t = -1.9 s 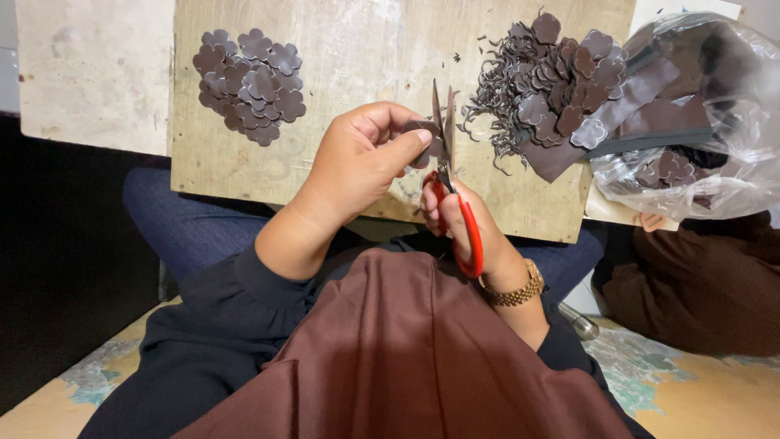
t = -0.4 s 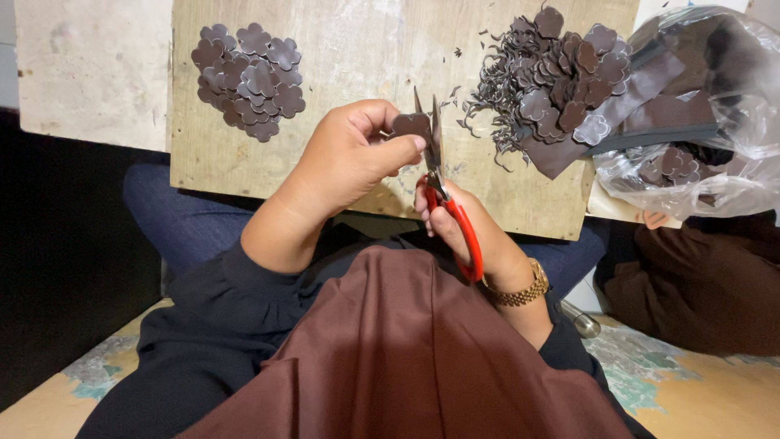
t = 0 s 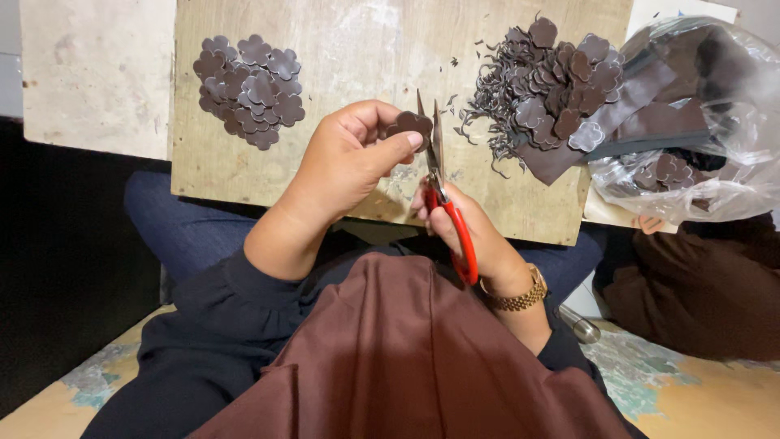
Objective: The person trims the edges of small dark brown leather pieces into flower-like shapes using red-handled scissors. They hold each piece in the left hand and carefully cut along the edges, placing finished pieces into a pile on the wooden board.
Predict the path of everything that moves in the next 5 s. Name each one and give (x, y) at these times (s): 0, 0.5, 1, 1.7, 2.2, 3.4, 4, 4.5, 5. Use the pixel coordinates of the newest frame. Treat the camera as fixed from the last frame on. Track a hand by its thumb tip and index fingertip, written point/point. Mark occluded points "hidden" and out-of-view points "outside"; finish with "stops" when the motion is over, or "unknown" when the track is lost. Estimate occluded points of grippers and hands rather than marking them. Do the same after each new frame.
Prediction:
brown leather flower piece: (411, 129) (416, 135) (414, 133) (416, 133) (414, 137) (417, 145) stops
left hand: (415, 139)/(415, 134) (421, 143)/(417, 140) (421, 140)/(417, 128) (420, 144)/(400, 106) (418, 148)/(396, 111) (416, 150)/(407, 144) stops
right hand: (434, 213)/(415, 207) (440, 213)/(415, 212) (443, 208)/(423, 217) (444, 213)/(420, 218) (441, 219)/(415, 215) (446, 220)/(414, 222) (448, 230)/(413, 223) (447, 228)/(413, 222) (453, 227)/(413, 206)

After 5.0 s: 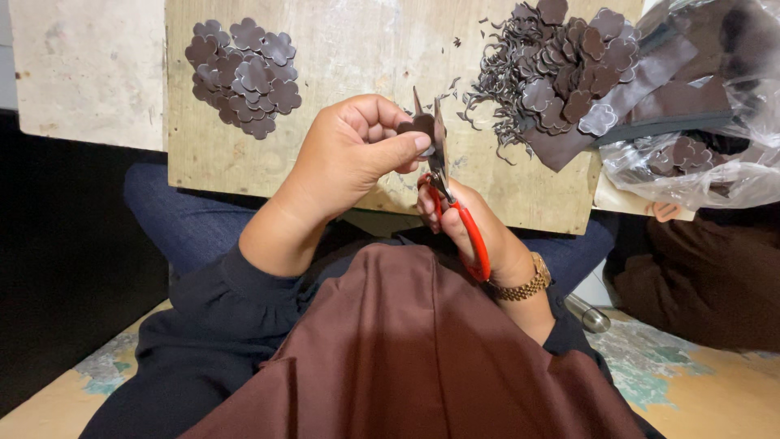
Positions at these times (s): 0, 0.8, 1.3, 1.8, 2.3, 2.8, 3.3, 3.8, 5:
brown leather flower piece: (418, 134) (427, 138) (426, 146) (428, 151) (425, 149) (418, 146) (415, 142) (428, 148) (431, 139)
left hand: (418, 138)/(413, 132) (423, 145)/(417, 140) (425, 152)/(420, 149) (427, 152)/(422, 158) (424, 149)/(424, 146) (420, 148)/(403, 119) (416, 144)/(397, 116) (426, 144)/(415, 130) (426, 138)/(417, 132)
right hand: (455, 217)/(415, 195) (456, 217)/(415, 194) (457, 218)/(413, 207) (463, 224)/(413, 197) (457, 209)/(416, 201) (454, 220)/(415, 203) (451, 216)/(425, 206) (462, 221)/(417, 205) (444, 195)/(427, 201)

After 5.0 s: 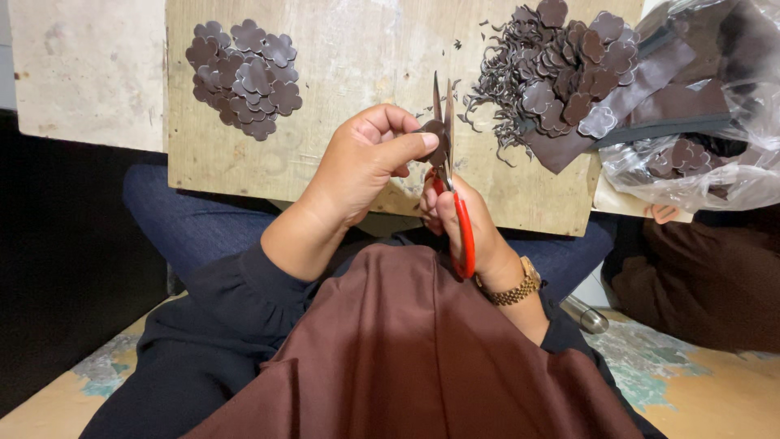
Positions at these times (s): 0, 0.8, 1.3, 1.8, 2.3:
brown leather flower piece: (431, 140) (407, 135) (405, 125) (405, 129) (413, 124)
left hand: (427, 139)/(418, 134) (414, 136)/(416, 122) (411, 133)/(404, 97) (412, 142)/(400, 94) (417, 137)/(396, 90)
right hand: (445, 196)/(427, 202) (443, 193)/(432, 201) (439, 208)/(420, 207) (439, 205)/(420, 210) (443, 211)/(414, 212)

